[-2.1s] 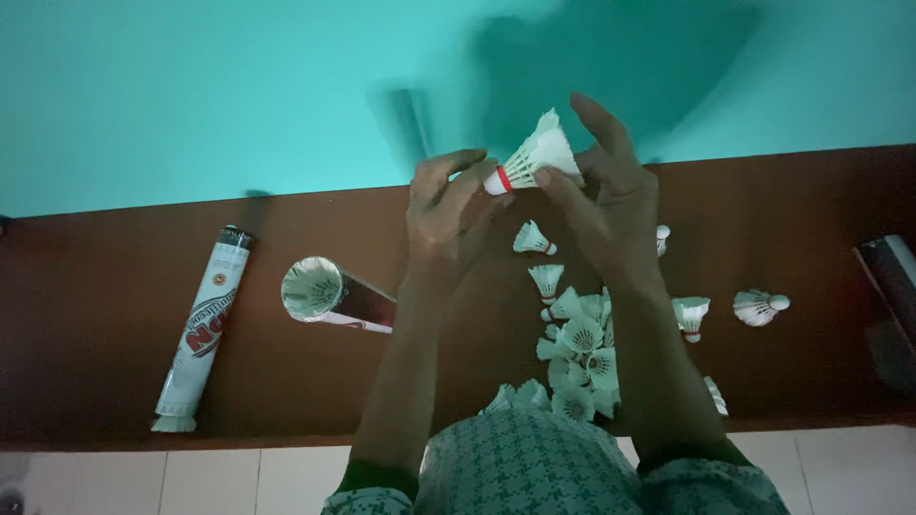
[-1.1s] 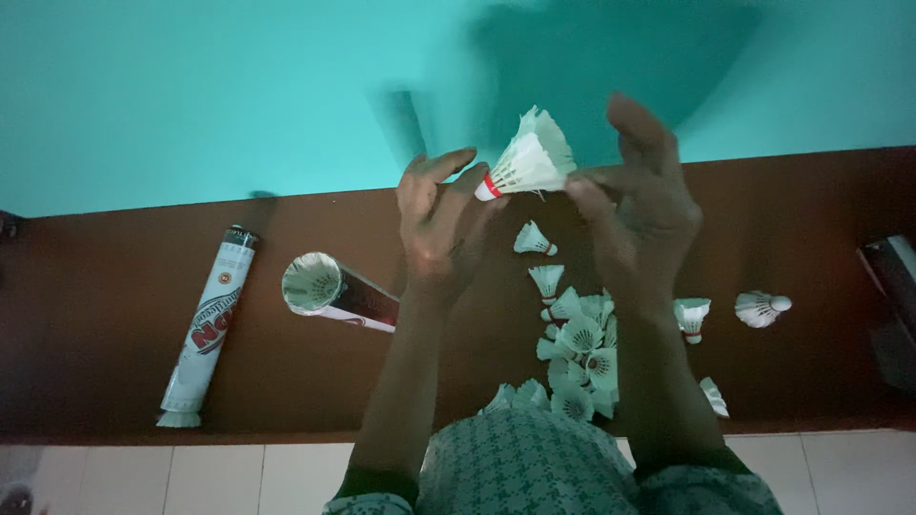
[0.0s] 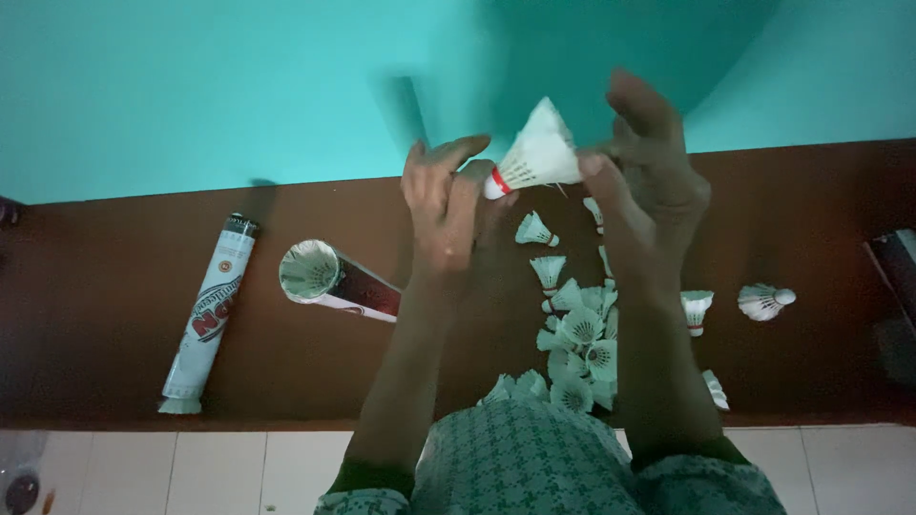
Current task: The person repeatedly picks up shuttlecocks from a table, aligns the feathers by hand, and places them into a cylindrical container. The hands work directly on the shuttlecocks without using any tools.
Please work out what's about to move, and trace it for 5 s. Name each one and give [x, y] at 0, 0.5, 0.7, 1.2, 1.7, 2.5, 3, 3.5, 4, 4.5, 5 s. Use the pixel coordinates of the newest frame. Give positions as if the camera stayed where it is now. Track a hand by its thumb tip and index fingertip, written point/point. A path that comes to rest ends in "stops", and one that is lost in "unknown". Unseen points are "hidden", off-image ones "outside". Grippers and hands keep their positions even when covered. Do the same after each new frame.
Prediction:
white feather shuttlecock with red band: [534, 154] [534, 152] [533, 153] [543, 153] [540, 153] [544, 156] [545, 154] [553, 138] [541, 141] [534, 141] [541, 147]
left hand: [520, 186]/[498, 163] [513, 187]/[500, 170] [514, 190]/[498, 173] [525, 198]/[509, 179] [523, 193]/[506, 179] [526, 202]/[509, 180] [527, 198]/[514, 178] [531, 178]/[516, 164] [526, 182]/[513, 156] [517, 182]/[508, 169] [518, 190]/[508, 188]
right hand: [584, 167]/[587, 157] [542, 180]/[565, 193] [558, 179]/[571, 173] [537, 195]/[552, 127] [567, 177]/[578, 174] [552, 184]/[562, 170] [588, 172]/[591, 167] [550, 173]/[566, 114] [558, 170]/[571, 170] [582, 155]/[599, 115] [552, 176]/[554, 163]

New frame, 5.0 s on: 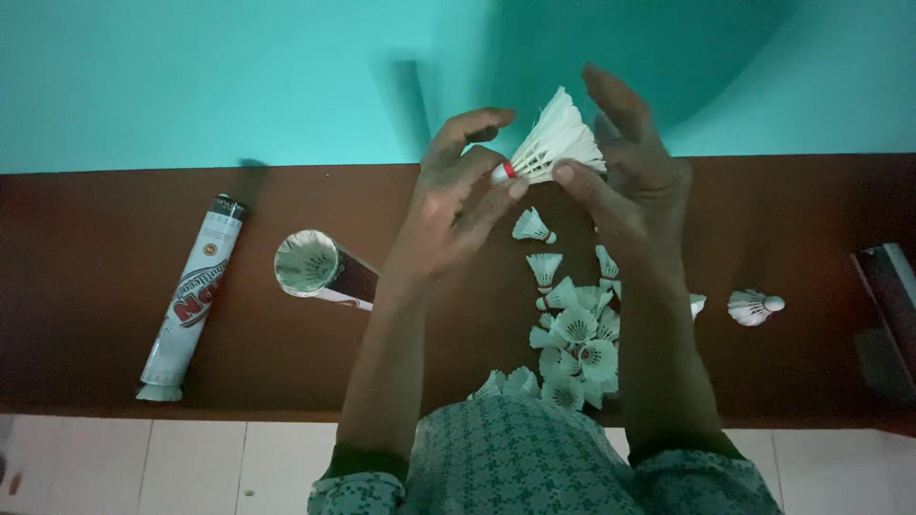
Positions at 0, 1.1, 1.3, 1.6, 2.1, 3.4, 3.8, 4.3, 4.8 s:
left hand: [526, 186]/[515, 184] [522, 182]/[517, 194] [523, 182]/[522, 184] [523, 181]/[509, 192] [512, 181]/[499, 199] [527, 174]/[520, 164] [529, 173]/[527, 173] [522, 181]/[511, 178] [519, 177]/[515, 194]
right hand: [561, 174]/[563, 160] [565, 174]/[573, 183] [575, 170]/[585, 170] [594, 146]/[605, 139] [536, 185]/[548, 144] [625, 141]/[616, 132] [544, 178]/[566, 127] [585, 162]/[594, 161] [540, 179]/[577, 112]

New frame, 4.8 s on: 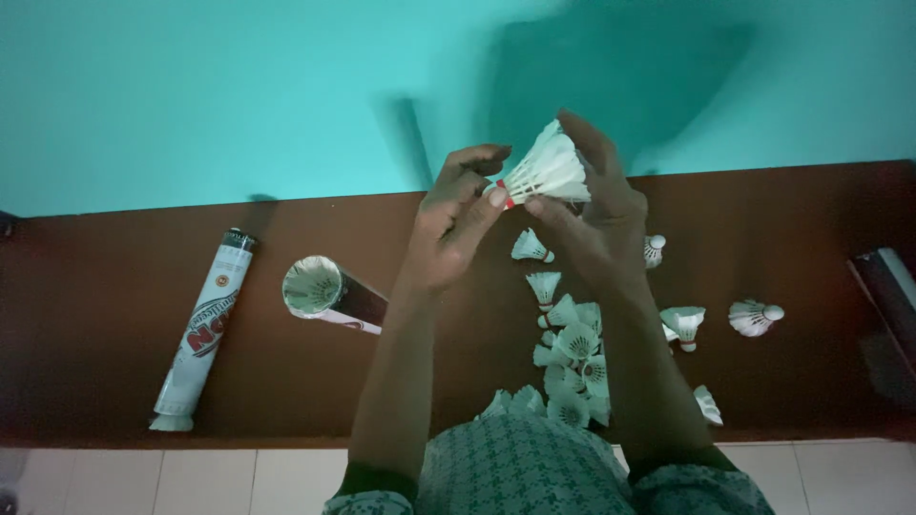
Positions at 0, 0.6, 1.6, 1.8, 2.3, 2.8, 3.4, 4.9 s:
white feather shuttlecock with red band: [544, 170] [533, 167] [526, 170] [520, 169] [530, 172] [538, 180] [524, 176] [512, 179]
left hand: [503, 194]/[502, 210] [495, 188]/[495, 206] [482, 191]/[499, 209] [475, 189]/[490, 213] [486, 195]/[485, 225] [488, 196]/[501, 218] [474, 196]/[477, 228] [496, 213]/[489, 193]
right hand: [525, 195]/[555, 131] [565, 178]/[573, 178] [569, 209]/[570, 197] [564, 220]/[576, 177] [558, 206]/[569, 203] [522, 229]/[532, 178] [570, 216]/[573, 205] [570, 203]/[597, 137]

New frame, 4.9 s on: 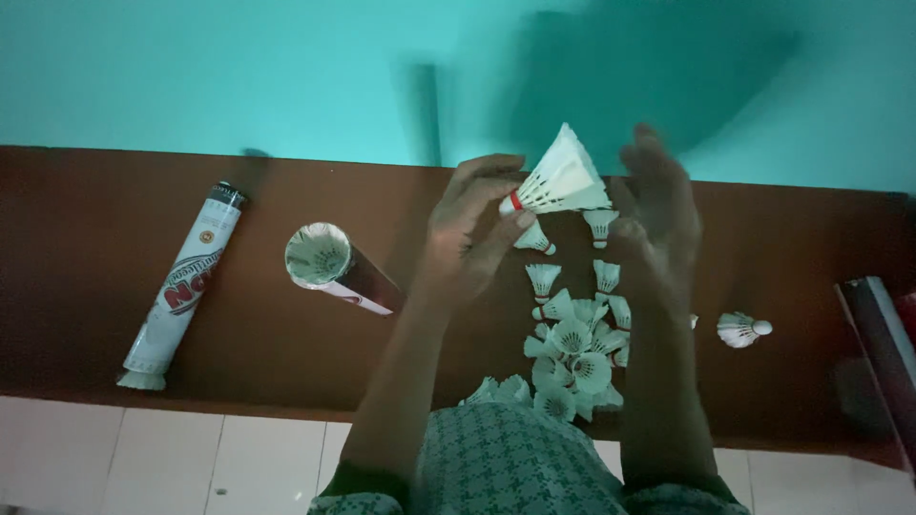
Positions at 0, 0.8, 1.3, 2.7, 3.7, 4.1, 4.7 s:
white feather shuttlecock with red band: [557, 177] [588, 191] [575, 136] [566, 120] [401, 218] [363, 278] [403, 276]
left hand: [534, 211]/[529, 189] [550, 221]/[548, 195] [550, 169]/[541, 141] [525, 143]/[543, 153] [302, 215]/[310, 156] [323, 260]/[351, 225] [404, 290]/[399, 267]
right hand: [607, 209]/[648, 145] [612, 219]/[587, 148] [586, 151]/[559, 93] [554, 129]/[602, 50] [430, 247]/[442, 237] [388, 305]/[386, 286] [407, 337]/[397, 276]

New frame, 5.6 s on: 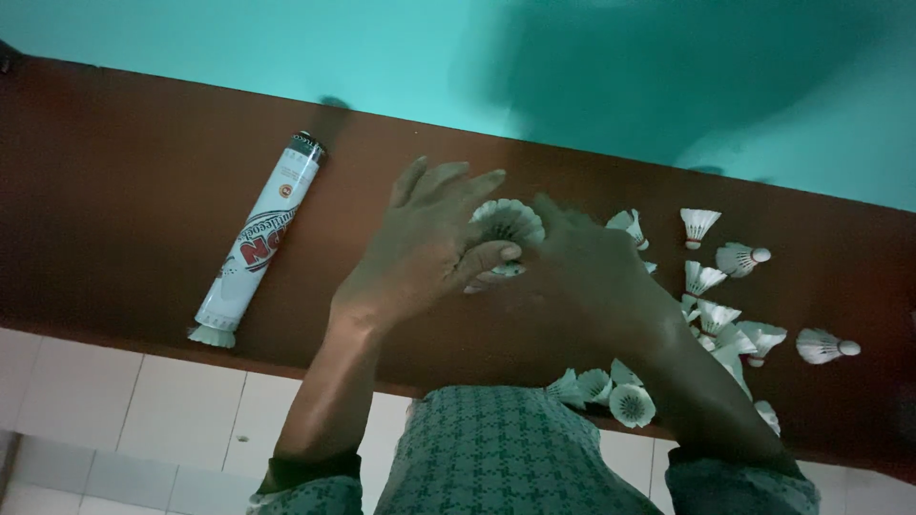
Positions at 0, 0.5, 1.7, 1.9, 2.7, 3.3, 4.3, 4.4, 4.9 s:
white feather shuttlecock with red band: [504, 230] [505, 230] [462, 192] stops
white feather shuttlecock with red band: [644, 296] [644, 296] [644, 296] [644, 296] [680, 184] outside hidden hidden hidden
left hand: [523, 250]/[504, 182] [520, 258]/[498, 225] [594, 261]/[592, 245] [562, 281]/[563, 261] [578, 228]/[586, 223] [647, 175]/[644, 156] [660, 167]/[658, 134] [664, 172]/[660, 134] [666, 173]/[669, 129]
right hand: [529, 290]/[512, 221] [504, 286]/[547, 291] [625, 254]/[641, 266] [595, 262]/[611, 247] [623, 225]/[640, 202] [678, 183]/[725, 151] [688, 161]/[779, 61] [683, 158]/[779, 55] [692, 166]/[745, 96]

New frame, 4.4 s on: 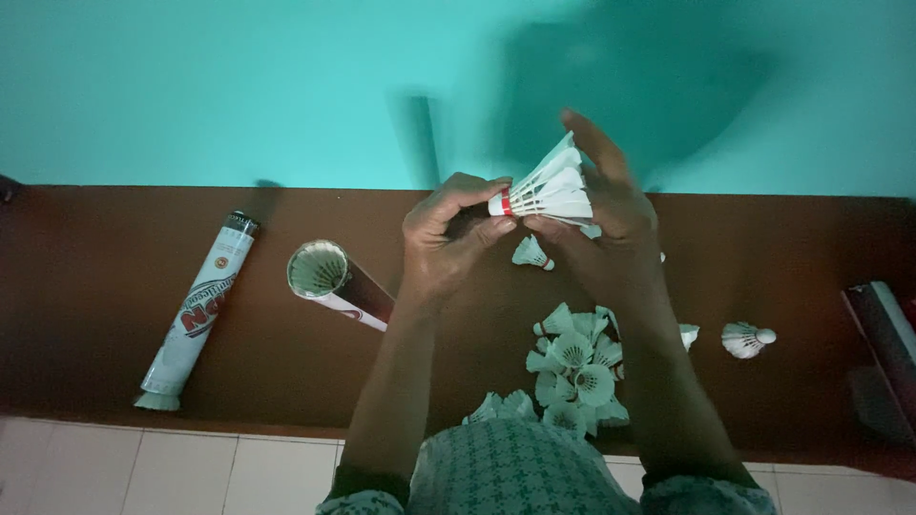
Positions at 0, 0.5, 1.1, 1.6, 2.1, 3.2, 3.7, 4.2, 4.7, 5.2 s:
white feather shuttlecock with red band: [548, 187] [556, 187] [566, 171] [561, 167] [555, 164] [567, 167] [562, 172] [555, 158] [535, 154] [545, 158]
left hand: [516, 220]/[503, 188] [518, 221]/[509, 183] [528, 216]/[518, 176] [522, 197]/[516, 169] [523, 197]/[508, 163] [527, 204]/[518, 169] [527, 212]/[519, 175] [532, 200]/[517, 163] [517, 185]/[501, 158] [530, 192]/[512, 166]
right hand: [520, 210]/[562, 118] [530, 215]/[552, 152] [546, 206]/[555, 168] [535, 199]/[543, 185] [537, 198]/[537, 168] [545, 197]/[563, 134] [540, 205]/[548, 156] [550, 197]/[559, 182] [594, 185]/[599, 182] [541, 188]/[556, 172]

